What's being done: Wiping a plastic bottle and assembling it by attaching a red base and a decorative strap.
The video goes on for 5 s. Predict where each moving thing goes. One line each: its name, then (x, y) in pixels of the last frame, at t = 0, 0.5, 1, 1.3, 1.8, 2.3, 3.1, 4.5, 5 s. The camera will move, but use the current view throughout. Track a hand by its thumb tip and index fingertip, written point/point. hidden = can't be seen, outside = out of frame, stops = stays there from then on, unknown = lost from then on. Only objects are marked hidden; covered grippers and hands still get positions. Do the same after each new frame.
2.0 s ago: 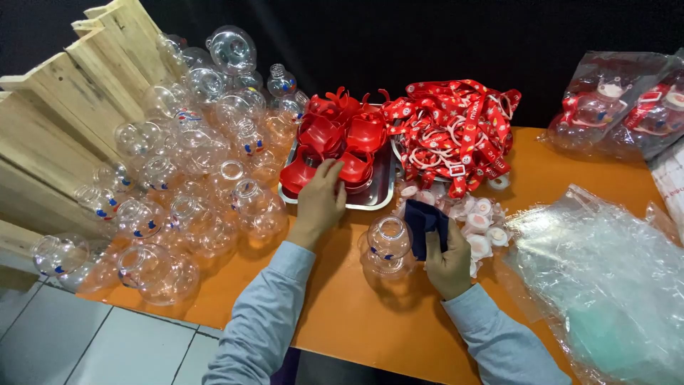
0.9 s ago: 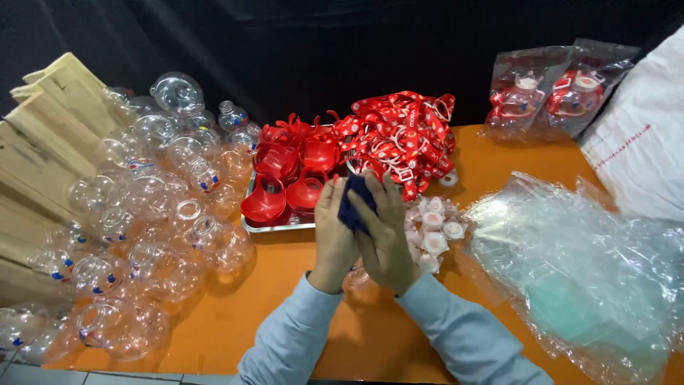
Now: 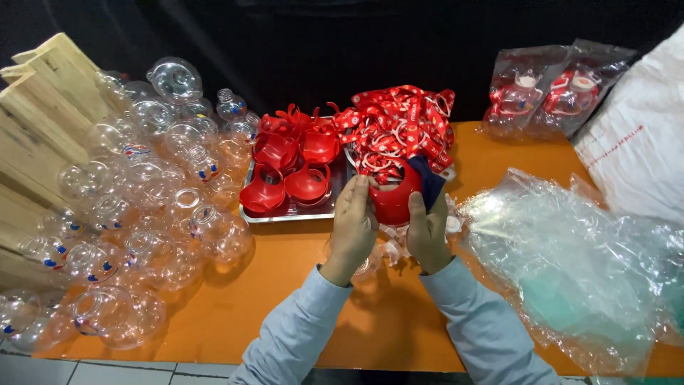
red plastic base: (393, 197) (412, 204) (398, 207) (402, 198) (405, 219) (387, 207) (395, 209) hidden (398, 204)
navy wiping cloth: (427, 180) (448, 187) (433, 190) (427, 194) (406, 193) (405, 203) (413, 199) (378, 204) (429, 197)
clear plastic bottle: (367, 262) (357, 241) (329, 236) stops
left hand: (361, 176)/(376, 186) (369, 251)/(342, 203) (398, 236)/(375, 195) (405, 213)/(403, 192) (407, 239)/(414, 231) (390, 222)/(394, 201) (392, 230)/(402, 219) (377, 231)/(381, 213) (374, 213)/(375, 188)
right hand: (414, 193)/(415, 159) (443, 197)/(427, 178) (433, 202)/(422, 187) (425, 202)/(430, 175) (407, 194)/(396, 169) (407, 217)/(403, 186) (417, 215)/(417, 183) (384, 224)/(379, 193) (430, 198)/(410, 201)

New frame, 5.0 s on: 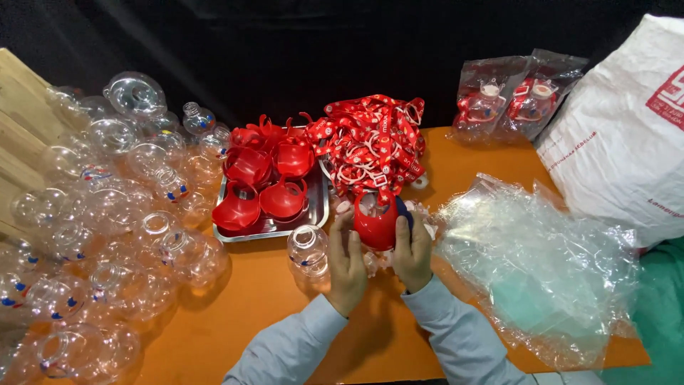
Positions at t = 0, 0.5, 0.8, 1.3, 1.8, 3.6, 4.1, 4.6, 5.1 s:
red plastic base: (375, 224) (353, 230) (350, 224) (349, 233) (355, 247) (377, 243) (357, 238) (361, 252) (365, 236)
navy wiping cloth: (404, 215) (358, 233) (346, 245) (351, 228) (362, 215) (354, 228) (369, 231) (374, 222) (359, 249)
left hand: (353, 234)/(352, 209) (340, 225)/(368, 213) (334, 221)/(358, 214) (338, 228)/(360, 229) (339, 228)/(358, 220) (356, 250)/(351, 235) (344, 231)/(361, 217) (336, 225)/(352, 214) (336, 228)/(347, 214)
right hand: (405, 217)/(386, 219) (360, 243)/(357, 235) (340, 245)/(338, 235) (347, 225)/(348, 218) (364, 227)/(361, 222) (333, 265)/(341, 228) (343, 278)/(356, 246) (345, 285)/(361, 224) (342, 301)/(347, 256)

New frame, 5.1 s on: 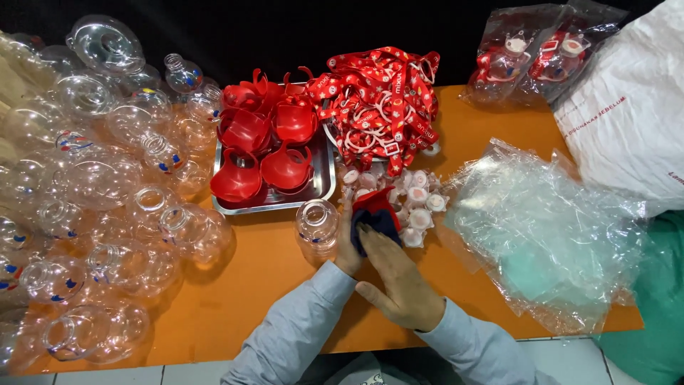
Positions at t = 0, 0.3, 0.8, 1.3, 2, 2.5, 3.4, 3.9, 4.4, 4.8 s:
red plastic base: (376, 209) (374, 207) (391, 223) (372, 228) (384, 212) (383, 211) (382, 210) (373, 204) (380, 208) (376, 200)
navy wiping cloth: (375, 228) (387, 222) (373, 214) (389, 209) (369, 226) (361, 223) (371, 222) (387, 214) (386, 216) (372, 222)
left hand: (346, 201)/(357, 184) (348, 202)/(371, 194) (348, 213)/(375, 195) (344, 204)/(362, 193) (351, 204)/(373, 199) (349, 206)/(373, 194) (355, 201)/(383, 200) (354, 198)/(368, 181) (354, 208)/(380, 192) (352, 202)/(373, 190)
right hand: (358, 283)/(361, 234) (354, 279)/(372, 224) (362, 270)/(362, 212) (358, 273)/(377, 206) (359, 288)/(363, 228) (358, 282)/(357, 226) (349, 285)/(360, 230) (352, 274)/(374, 214) (375, 271)/(373, 210) (371, 252)/(362, 232)

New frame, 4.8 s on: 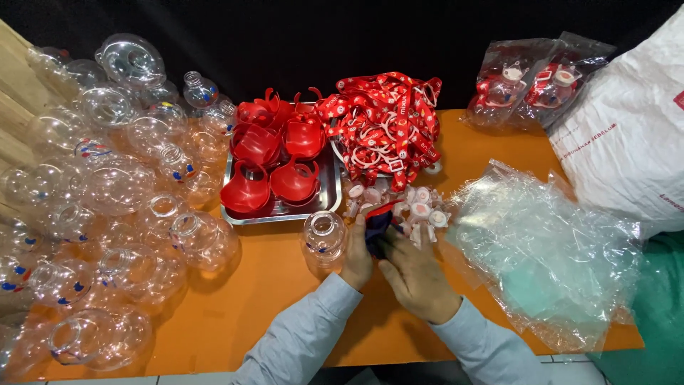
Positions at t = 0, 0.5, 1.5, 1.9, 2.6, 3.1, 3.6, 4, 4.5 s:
red plastic base: (383, 214) (389, 218) (392, 221) (393, 226) (401, 228) (401, 240) (402, 240) (407, 214) (395, 230)
navy wiping cloth: (379, 234) (385, 240) (390, 244) (395, 253) (456, 242) (415, 219) (412, 226) (399, 240) (419, 232)
left hand: (360, 215)/(380, 205) (368, 220)/(394, 212) (373, 217)/(399, 214) (371, 218)/(400, 220) (392, 222)/(394, 227) (387, 235)/(403, 240) (416, 258)/(419, 253) (407, 260)/(413, 256) (410, 243)/(411, 246)
right hand: (379, 263)/(370, 244) (381, 247)/(377, 231) (381, 246)/(377, 234) (383, 263)/(388, 235) (452, 236)/(453, 234) (416, 251)/(416, 207) (424, 244)/(420, 210) (402, 254)/(396, 220) (428, 245)/(426, 211)

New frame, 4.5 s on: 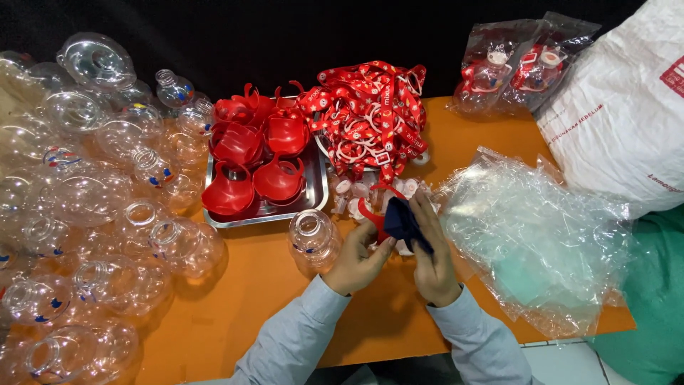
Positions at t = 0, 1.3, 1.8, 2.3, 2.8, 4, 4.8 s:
red plastic base: (379, 222) (390, 244) (385, 222) (388, 238) (374, 235) hidden (397, 237)
navy wiping cloth: (404, 224) (402, 240) (390, 247) (414, 225) (392, 233) (391, 225) (414, 213)
left hand: (394, 235)/(396, 238) (405, 260)/(396, 248) (393, 257)/(392, 258) (404, 247)/(398, 243) (368, 219)/(383, 222) (390, 248)/(398, 257) (394, 228)/(403, 243)
right hand: (413, 236)/(410, 202) (403, 246)/(403, 213) (394, 262)/(386, 231) (413, 237)/(397, 211) (390, 248)/(387, 214) (387, 243)/(377, 212) (415, 221)/(404, 196)

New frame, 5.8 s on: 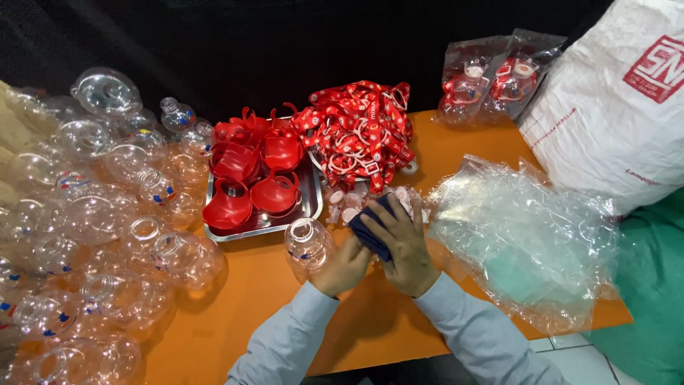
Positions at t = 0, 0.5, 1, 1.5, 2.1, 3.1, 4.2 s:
red plastic base: (370, 213) (365, 205) (356, 195) (365, 176) hidden (377, 210) (358, 188)
navy wiping cloth: (373, 226) (377, 225) (370, 215) (366, 206) (378, 197) (398, 191) (369, 211)
left hand: (367, 241)/(378, 239) (367, 235)/(382, 227) (360, 213)/(375, 204) (350, 189)/(356, 191) (370, 208)/(381, 192) (362, 208)/(375, 190) (325, 189)/(357, 193)
right hand: (371, 247)/(361, 212) (379, 245)/(370, 215) (372, 239)/(367, 204) (360, 228)/(361, 196) (376, 218)/(369, 190) (405, 205)/(387, 183) (364, 245)/(355, 206)

